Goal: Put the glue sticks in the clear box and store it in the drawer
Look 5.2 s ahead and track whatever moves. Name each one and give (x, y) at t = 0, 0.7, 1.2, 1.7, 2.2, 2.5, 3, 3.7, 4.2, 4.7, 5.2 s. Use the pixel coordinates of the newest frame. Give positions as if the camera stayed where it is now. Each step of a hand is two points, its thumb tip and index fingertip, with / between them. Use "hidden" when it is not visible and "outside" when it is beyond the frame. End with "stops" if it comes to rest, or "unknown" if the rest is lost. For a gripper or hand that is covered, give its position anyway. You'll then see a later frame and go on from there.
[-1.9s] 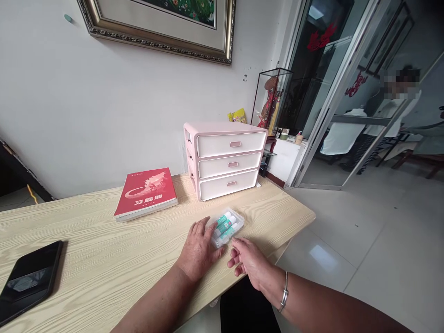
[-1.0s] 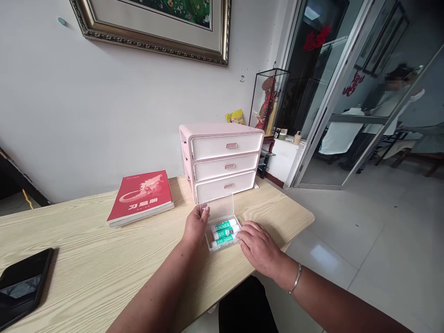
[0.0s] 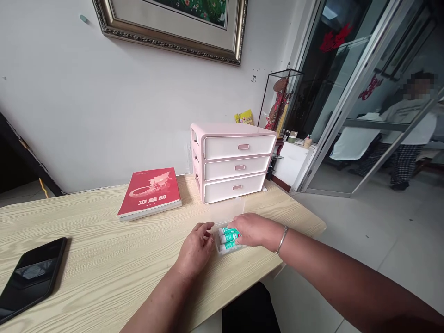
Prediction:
green and white glue stick: (228, 230) (228, 230) (227, 229) (226, 230) (224, 231) (229, 228) (233, 226) stops
left hand: (211, 235)/(215, 226) (212, 235)/(217, 231) (212, 238)/(218, 232) (213, 237)/(218, 232) (212, 237)/(215, 227) (218, 236)/(221, 225) (227, 236)/(225, 234) (230, 234)/(225, 232) (232, 233)/(227, 233) (232, 233)/(226, 233) (225, 229)/(224, 226)
right hand: (238, 242)/(234, 235) (236, 241)/(232, 234) (238, 230)/(234, 230) (231, 233)/(233, 231) (231, 229)/(227, 230) (242, 227)/(242, 215) (247, 230)/(244, 231) stops

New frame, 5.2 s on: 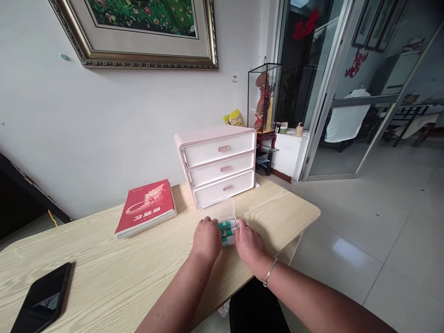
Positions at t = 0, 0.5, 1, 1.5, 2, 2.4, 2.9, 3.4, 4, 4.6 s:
clear plastic box: (225, 228) (221, 232) (221, 232) (222, 230) (222, 229) (222, 229) (223, 230) (224, 229) (233, 219) (233, 219)
green and white glue stick: (225, 226) (181, 230) (168, 227) (193, 213) (193, 213) (193, 213) (193, 213) (193, 213) (193, 213) (181, 222)
green and white glue stick: (228, 233) (228, 233) (228, 233) (228, 233) (229, 231) (228, 232) (228, 232) (228, 221) (160, 229) (157, 227)
green and white glue stick: (228, 240) (228, 240) (228, 240) (228, 240) (226, 240) (226, 237) (227, 236) (224, 227) (155, 237) (158, 237)
left hand: (218, 231)/(217, 228) (173, 236)/(174, 235) (172, 233)/(171, 225) (227, 248)/(222, 234) (230, 247)/(222, 239) (230, 239)/(221, 243) (225, 240)/(221, 245) (224, 231)/(220, 231) (159, 237)/(157, 238) (152, 233)/(153, 229)
right hand: (239, 229)/(237, 226) (240, 228)/(237, 224) (240, 228)/(237, 223) (239, 228)/(237, 223) (238, 228)/(236, 225) (238, 229)/(236, 226) (237, 229)/(236, 225) (241, 228)/(238, 225) (199, 228)/(194, 224) (186, 227)/(183, 219)

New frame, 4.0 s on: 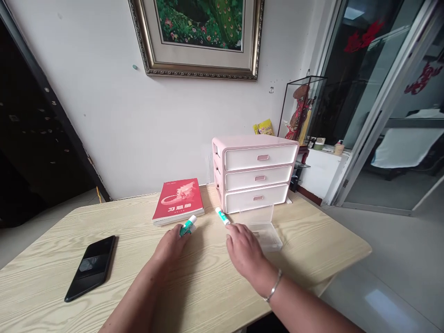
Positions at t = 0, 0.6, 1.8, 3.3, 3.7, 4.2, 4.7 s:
green and white glue stick: (223, 216) (209, 222) hidden (187, 224) stops
green and white glue stick: (187, 225) (177, 221) (180, 216) (165, 226) stops
green and white glue stick: (185, 231) (185, 232) hidden (188, 232) (188, 232) (190, 227) (197, 238)
white glue stick cap: hidden (185, 216) (192, 219) (207, 220) (205, 226) hidden hidden
white glue stick cap: hidden hidden hidden (192, 222) (192, 222) (193, 221) (203, 220)
left hand: (189, 233)/(186, 232) (182, 226)/(182, 223) (192, 232)/(197, 233) (175, 233)/(174, 233) (178, 231)/(176, 224) (188, 234)/(186, 234) (202, 243)/(202, 238)
right hand: (231, 234)/(224, 228) (214, 229)/(211, 220) (202, 216)/(195, 222) (210, 223)/(209, 221) (208, 232)/(206, 226) (208, 222)/(205, 218) (202, 223)/(198, 227)

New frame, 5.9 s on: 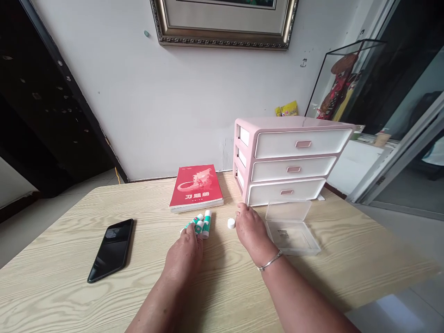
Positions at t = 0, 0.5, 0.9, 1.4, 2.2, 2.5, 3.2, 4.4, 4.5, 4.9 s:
green and white glue stick: (207, 223) (207, 223) (207, 223) (222, 222) (224, 233) (224, 237) (216, 239) (209, 242) stops
white glue stick cap: (239, 216) (232, 219) stops
white glue stick cap: (208, 214) (208, 214) (208, 214) (222, 215) (228, 224) (228, 221) hidden hidden hidden hidden
left hand: (198, 234)/(195, 228) (203, 234)/(199, 226) (203, 230)/(198, 223) (218, 230)/(219, 219) (225, 238)/(224, 228) (230, 238)/(227, 241) (215, 243)/(212, 233) (172, 192)/(190, 226) (158, 183)/(178, 228) (119, 184)/(158, 233)
right hand: (241, 215)/(238, 211) (234, 220)/(228, 214) (232, 223)/(226, 218) (235, 219)/(229, 211) (226, 215)/(223, 219) (225, 223)/(220, 221) (239, 219)/(239, 218) (232, 186)/(227, 216) (240, 177)/(233, 214) (252, 168)/(244, 214)

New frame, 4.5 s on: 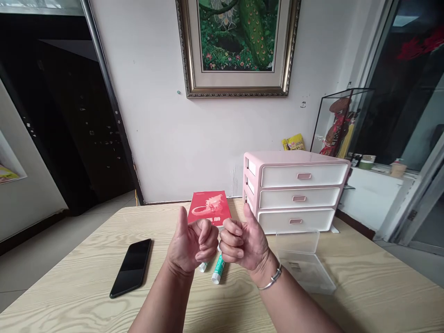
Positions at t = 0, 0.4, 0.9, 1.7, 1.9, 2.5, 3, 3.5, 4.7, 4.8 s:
green and white glue stick: (219, 268) (219, 268) (219, 268) (219, 268) (219, 268) (219, 268) (219, 268) (223, 261) (219, 255) (219, 255)
green and white glue stick: (204, 265) (204, 265) (204, 265) (204, 265) (204, 265) (204, 265) (209, 250) stops
left hand: (186, 205)/(199, 241) (165, 204)/(185, 244) (179, 199)/(193, 233) (179, 199)/(190, 232) (179, 199)/(190, 231) (183, 201)/(192, 232) (211, 250)/(208, 254) (225, 266)/(221, 261) (225, 260)/(226, 263) (226, 261)/(226, 265)
right hand: (247, 203)/(242, 234) (257, 195)/(251, 233) (248, 197)/(242, 227) (247, 197)/(239, 222) (249, 194)/(241, 222) (239, 193)/(237, 222) (235, 246)/(234, 243) (233, 256)/(233, 253) (229, 250)/(223, 242) (228, 251)/(222, 242)

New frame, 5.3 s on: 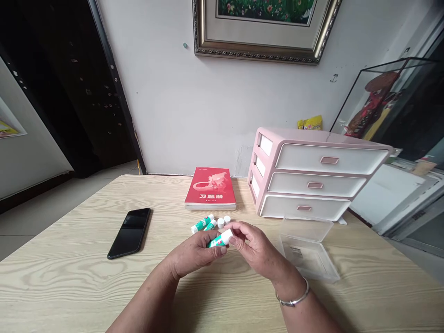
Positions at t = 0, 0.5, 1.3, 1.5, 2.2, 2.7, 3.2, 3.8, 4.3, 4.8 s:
green and white glue stick: (220, 240) (223, 246) (225, 246) (225, 245) (212, 242) (202, 239) (241, 247) (296, 248) (296, 248) (299, 250)
white glue stick cap: (228, 236) (230, 244) (231, 243) (231, 242) (217, 234) (205, 229) (258, 239) (314, 252) stops
left hand: (228, 247)/(225, 252) (234, 256)/(228, 261) (229, 251)/(226, 252) (230, 252)/(226, 251) unknown
right hand: (230, 236)/(222, 231) (231, 236)/(227, 241) (236, 226)/(229, 229) (235, 223)/(228, 227) (236, 222)/(229, 226) (233, 223)/(225, 228) (256, 239)/(252, 238) (312, 257)/(303, 248) (298, 239)/(289, 237) (230, 224)/(225, 218)

